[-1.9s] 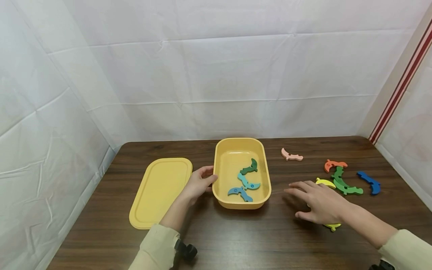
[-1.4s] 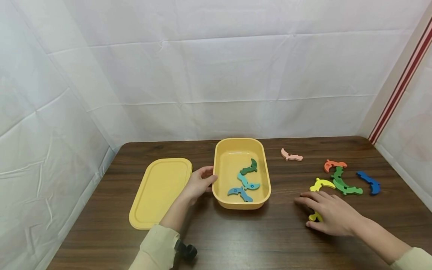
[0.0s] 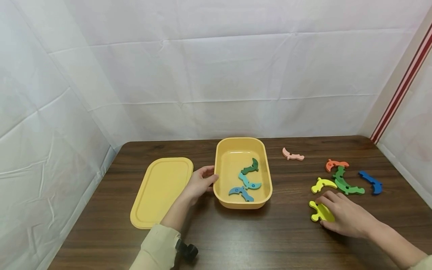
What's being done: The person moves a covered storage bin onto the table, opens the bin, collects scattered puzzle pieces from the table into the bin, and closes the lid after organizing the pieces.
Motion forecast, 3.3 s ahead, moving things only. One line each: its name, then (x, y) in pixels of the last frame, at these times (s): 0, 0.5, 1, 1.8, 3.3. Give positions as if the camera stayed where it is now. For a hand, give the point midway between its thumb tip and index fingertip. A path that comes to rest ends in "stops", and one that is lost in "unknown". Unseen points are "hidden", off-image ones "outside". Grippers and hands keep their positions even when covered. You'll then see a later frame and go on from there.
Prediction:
round yellow crab-body puzzle piece: (325, 213) (323, 207) (320, 198) (310, 180) (288, 156)
right hand: (308, 210) (307, 204) (304, 195) (297, 178) (275, 156)

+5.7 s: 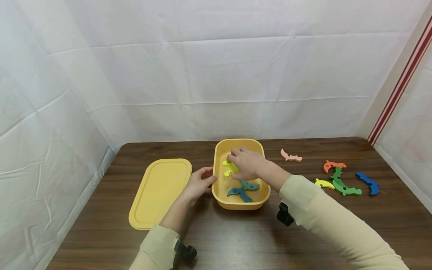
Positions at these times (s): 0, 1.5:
round yellow crab-body puzzle piece: (233, 168) (234, 177)

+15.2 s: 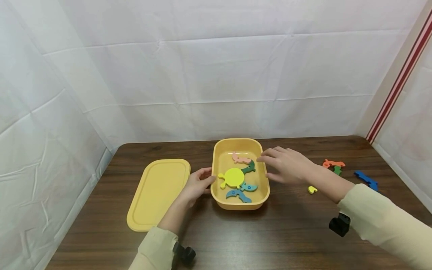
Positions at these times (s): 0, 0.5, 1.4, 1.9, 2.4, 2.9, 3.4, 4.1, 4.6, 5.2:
yellow curved puzzle piece: (313, 189) (313, 189) (313, 189) (313, 189) (315, 186) (315, 187) (312, 187) (311, 186) (310, 179) (308, 169)
right hand: (255, 167) (269, 168) (289, 181) (297, 184) (300, 185) (301, 186) (302, 187) (301, 185) (301, 178) (301, 169)

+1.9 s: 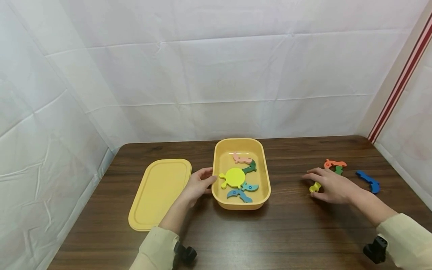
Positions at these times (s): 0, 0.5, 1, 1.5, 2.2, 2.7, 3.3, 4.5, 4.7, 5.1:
yellow curved puzzle piece: (317, 186) (316, 186) (316, 187) (313, 187) (312, 186) (311, 178) (309, 169) (294, 161) (291, 159) (285, 157)
right hand: (298, 183) (301, 185) (303, 186) (303, 187) (303, 185) (302, 178) (302, 169) (287, 161) (285, 159) (280, 156)

